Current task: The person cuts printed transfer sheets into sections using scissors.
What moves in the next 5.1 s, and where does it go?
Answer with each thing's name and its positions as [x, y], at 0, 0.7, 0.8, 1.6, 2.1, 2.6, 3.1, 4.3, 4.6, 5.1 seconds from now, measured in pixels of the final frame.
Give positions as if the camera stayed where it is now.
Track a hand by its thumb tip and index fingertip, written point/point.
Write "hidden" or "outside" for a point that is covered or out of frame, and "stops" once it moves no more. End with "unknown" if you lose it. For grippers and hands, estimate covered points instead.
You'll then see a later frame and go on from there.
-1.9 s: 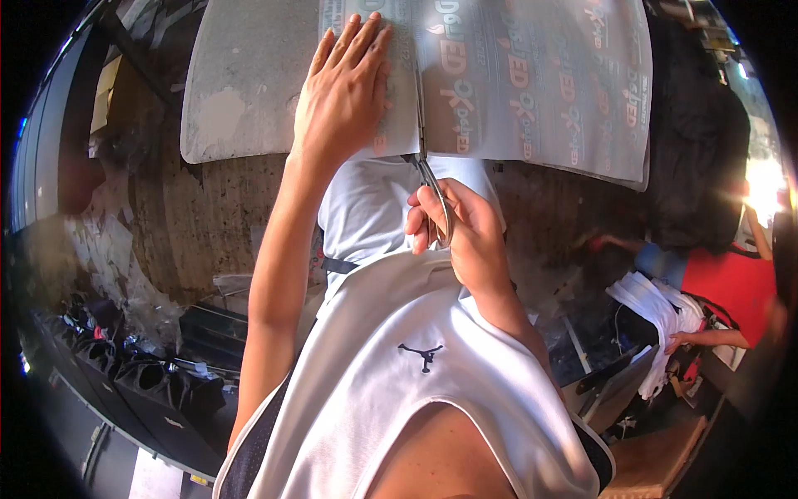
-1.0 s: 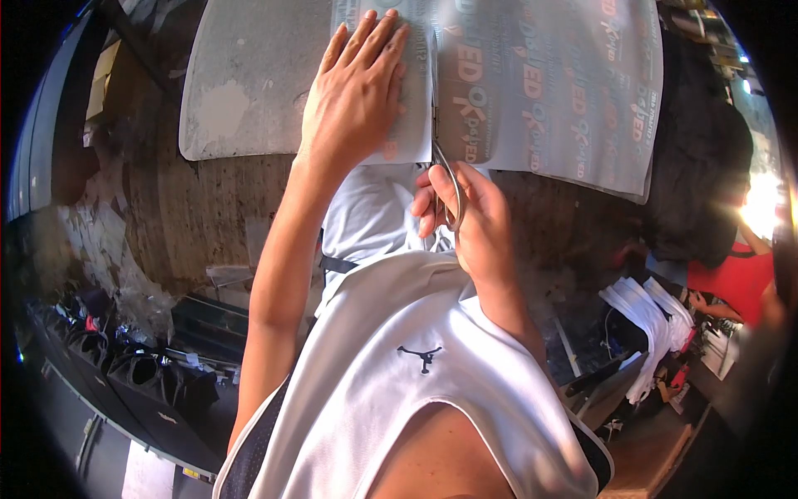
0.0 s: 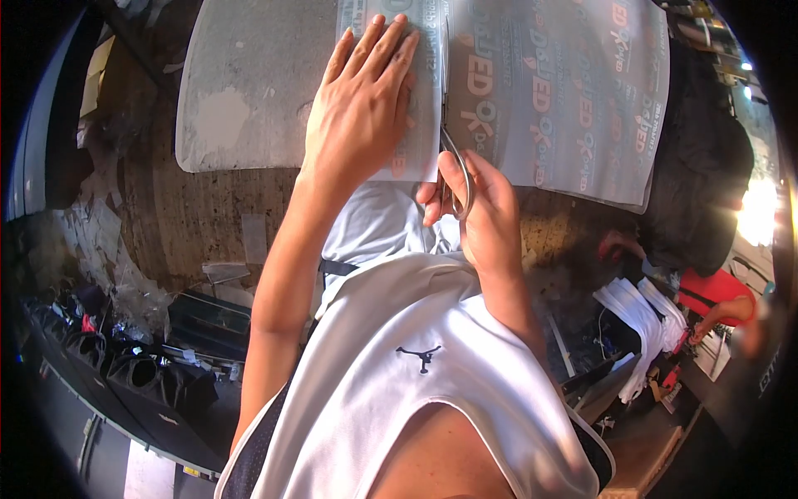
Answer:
metal scissors: [444, 125] [443, 92] [442, 89] [439, 57] [437, 33] [439, 4] outside outside outside outside
large translucent printed transfer sheet: [536, 87] [538, 87] [538, 88] [542, 85] [540, 77] [544, 71] [541, 66] hidden hidden [544, 59]
right hand: [449, 154]/[436, 178] [449, 121]/[434, 146] [448, 117]/[434, 142] [450, 80]/[432, 106] [449, 54]/[431, 79] [451, 24]/[433, 51] outside/[436, 16] outside unknown

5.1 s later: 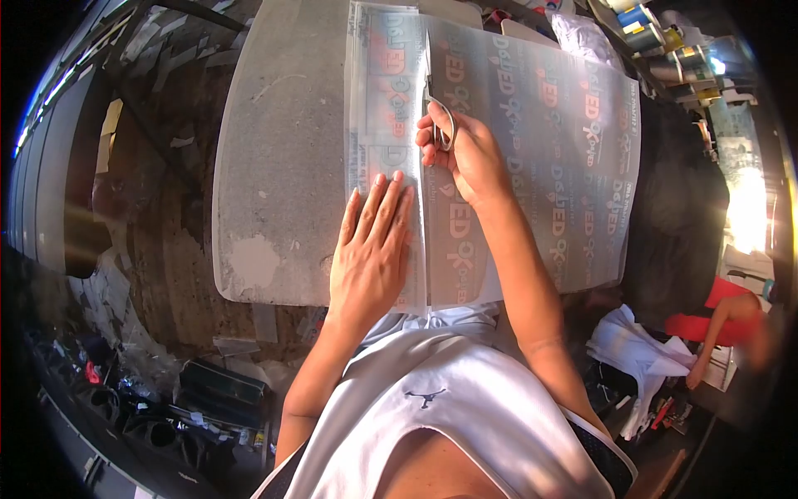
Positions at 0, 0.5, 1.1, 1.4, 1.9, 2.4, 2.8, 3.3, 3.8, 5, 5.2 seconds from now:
metal scissors: [429, 90] [429, 81] [426, 71] [425, 65] [493, 11] [519, 217] [535, 262] [518, 274] [517, 257] [517, 224] [502, 200]
right hand: [437, 103]/[424, 127] [435, 95]/[424, 114] [432, 78]/[423, 101] [432, 71]/[420, 95] [506, 18]/[485, 36] [530, 257]/[509, 263] [544, 302]/[522, 301] [527, 313]/[507, 313] [523, 296]/[502, 297] [556, 250]/[527, 257] [528, 252]/[499, 255]

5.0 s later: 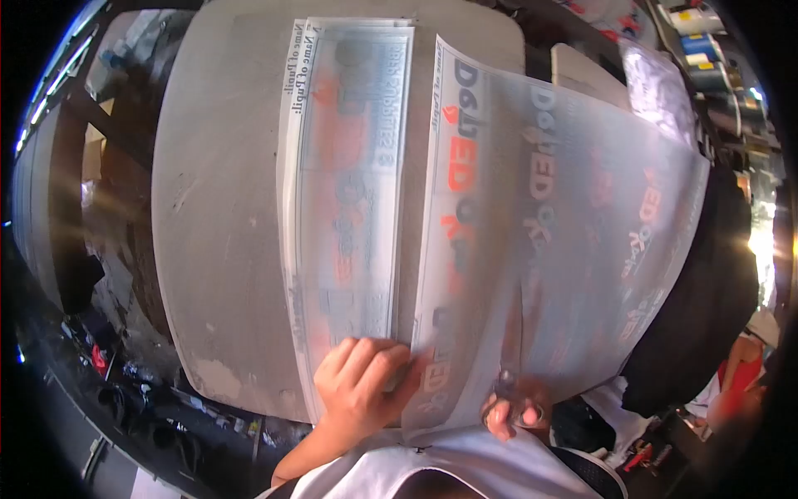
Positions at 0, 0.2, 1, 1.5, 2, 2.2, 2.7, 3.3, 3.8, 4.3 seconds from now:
metal scissors: [507, 374] [486, 390] [427, 485] [430, 475] [471, 487] [496, 464] [449, 468] [407, 461] [418, 466] [414, 461]
large translucent printed transfer sheet: [549, 237] [541, 251] [531, 255] [527, 260] [572, 279] [539, 269] [516, 267] [506, 282] [503, 289] [499, 291]
left hand: [416, 360]/[401, 358] [411, 366]/[399, 368] [375, 374]/[361, 359] [359, 387]/[345, 368] [495, 440]/[477, 424] [459, 425]/[440, 399] [357, 383]/[340, 369] [378, 409]/[386, 392] [388, 413]/[387, 396] [401, 417]/[390, 397]
right hand: [538, 420]/[503, 420] [492, 451]/[469, 425] outside/[429, 495] [433, 494]/[427, 484] outside/[458, 477] [488, 491]/[473, 470] [451, 496]/[440, 475] [414, 489]/[415, 476] [421, 496]/[415, 481] [410, 486]/[404, 476]

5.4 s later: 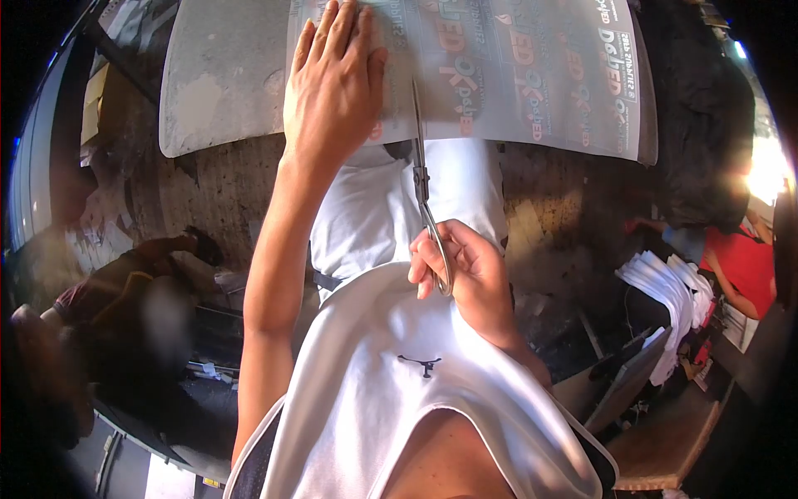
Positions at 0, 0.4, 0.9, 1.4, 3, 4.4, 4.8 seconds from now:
metal scissors: [421, 182] [420, 170] [416, 156] [415, 155] [416, 132] [414, 108] [413, 97]
large translucent printed transfer sheet: [484, 62] [485, 59] [487, 56] [490, 54] [445, 44] hidden [440, 42]
right hand: [428, 237]/[423, 257] [429, 227]/[418, 240] [424, 212]/[414, 225] [419, 211]/[410, 226] [416, 181]/[412, 199] [418, 151]/[414, 172] [419, 140]/[417, 163]

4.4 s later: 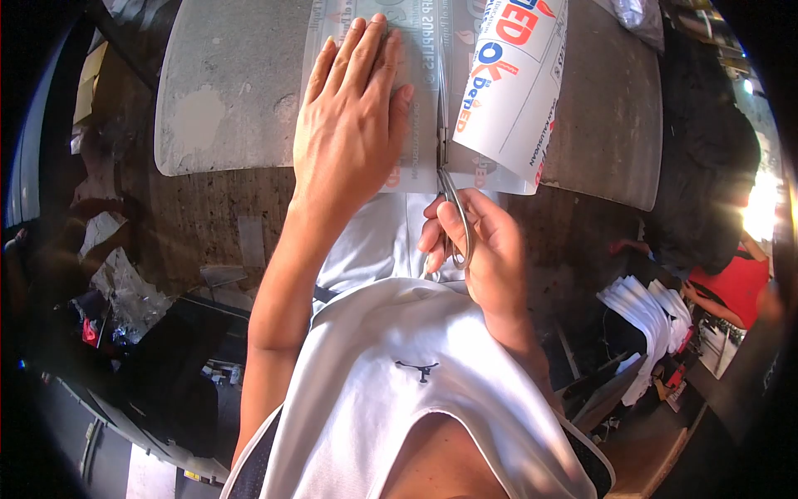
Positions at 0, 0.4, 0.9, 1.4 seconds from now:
metal scissors: [443, 156] [443, 144] [442, 128] [440, 113]
right hand: [443, 205]/[433, 220] [446, 194]/[437, 211] [447, 180]/[436, 201] [446, 163]/[434, 185]

